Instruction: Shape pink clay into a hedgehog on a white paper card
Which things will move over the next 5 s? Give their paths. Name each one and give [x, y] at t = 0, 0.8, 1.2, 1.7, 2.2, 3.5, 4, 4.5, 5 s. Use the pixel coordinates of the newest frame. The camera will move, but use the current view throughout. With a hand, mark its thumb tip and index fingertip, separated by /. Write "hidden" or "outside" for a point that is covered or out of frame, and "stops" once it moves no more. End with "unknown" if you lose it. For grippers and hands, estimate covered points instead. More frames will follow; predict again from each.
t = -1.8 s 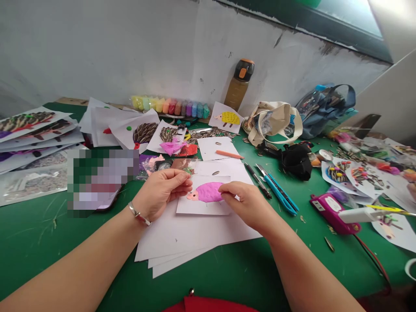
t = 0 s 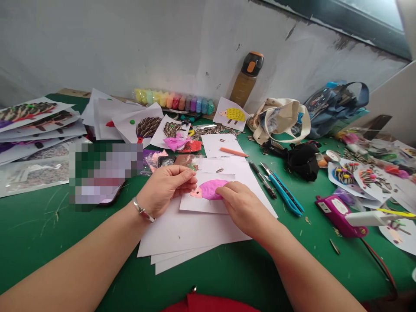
right hand: [227, 198]/[217, 202] [229, 198]/[217, 201] [234, 197]/[223, 200] [234, 204]/[223, 211] [234, 203]/[221, 209] [239, 202]/[222, 205] [236, 204]/[222, 211] [239, 204]/[221, 208] [239, 204]/[220, 207]

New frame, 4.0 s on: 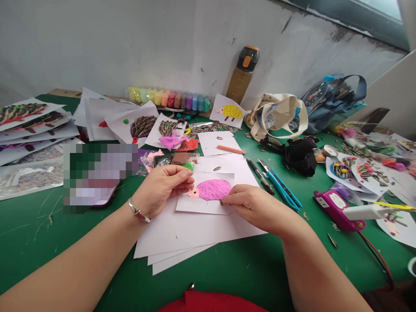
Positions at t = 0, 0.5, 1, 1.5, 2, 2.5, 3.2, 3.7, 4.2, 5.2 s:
left hand: [197, 170]/[193, 175] [197, 171]/[193, 176] [196, 170]/[192, 176] [198, 171]/[192, 176] [196, 169]/[193, 176] [197, 173]/[204, 179] [200, 175]/[205, 179] [203, 178]/[209, 177] [197, 170]/[203, 174] [189, 161]/[189, 167]
right hand: [233, 202]/[220, 209] [236, 202]/[218, 207] [236, 201]/[218, 206] [237, 202]/[217, 204] [231, 190]/[219, 189] [202, 183]/[189, 181] [200, 183]/[195, 190] [198, 186]/[190, 185] [209, 172]/[206, 177] [214, 168]/[215, 173]

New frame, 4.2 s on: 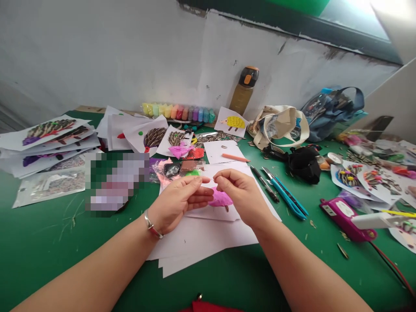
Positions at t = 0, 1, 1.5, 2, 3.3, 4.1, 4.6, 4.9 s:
left hand: [205, 176]/[210, 180] [198, 168]/[197, 174] [198, 171]/[199, 179] [202, 179]/[201, 186] [193, 189]/[201, 188] stops
right hand: [216, 178]/[213, 183] [221, 174]/[222, 179] [221, 173]/[223, 187] [219, 175]/[220, 184] [223, 189]/[220, 188] [219, 196]/[215, 202] [218, 198]/[214, 200] [221, 193]/[214, 191]

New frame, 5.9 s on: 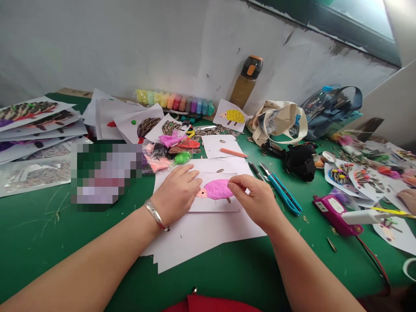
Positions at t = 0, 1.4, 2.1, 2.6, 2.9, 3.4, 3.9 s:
right hand: [231, 185]/[229, 191] [221, 201]/[212, 206] [225, 204]/[215, 211] [223, 202]/[213, 208] [225, 201]/[213, 205] [227, 205]/[217, 211] [233, 200]/[218, 201]

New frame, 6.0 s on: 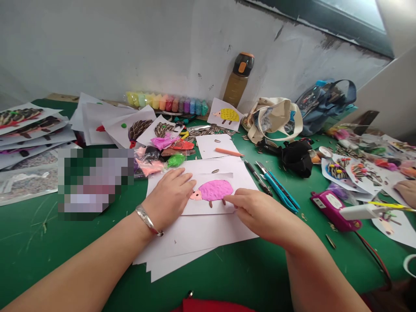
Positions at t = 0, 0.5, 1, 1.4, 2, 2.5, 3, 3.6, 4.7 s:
right hand: [239, 206]/[225, 208] [238, 205]/[224, 207] [237, 204]/[228, 210] [234, 205]/[221, 208] [229, 208]/[209, 205] [226, 209]/[209, 208] [228, 210]/[214, 215] [241, 204]/[227, 209] [236, 206]/[219, 204]

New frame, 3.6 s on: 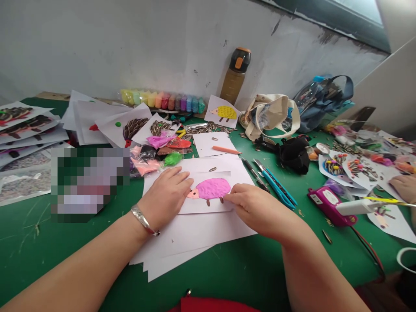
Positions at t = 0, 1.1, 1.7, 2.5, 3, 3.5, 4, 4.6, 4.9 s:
right hand: [238, 202]/[225, 208] [234, 204]/[216, 203] [225, 209]/[205, 203] [237, 205]/[220, 203] [235, 205]/[218, 203] [238, 205]/[222, 208] stops

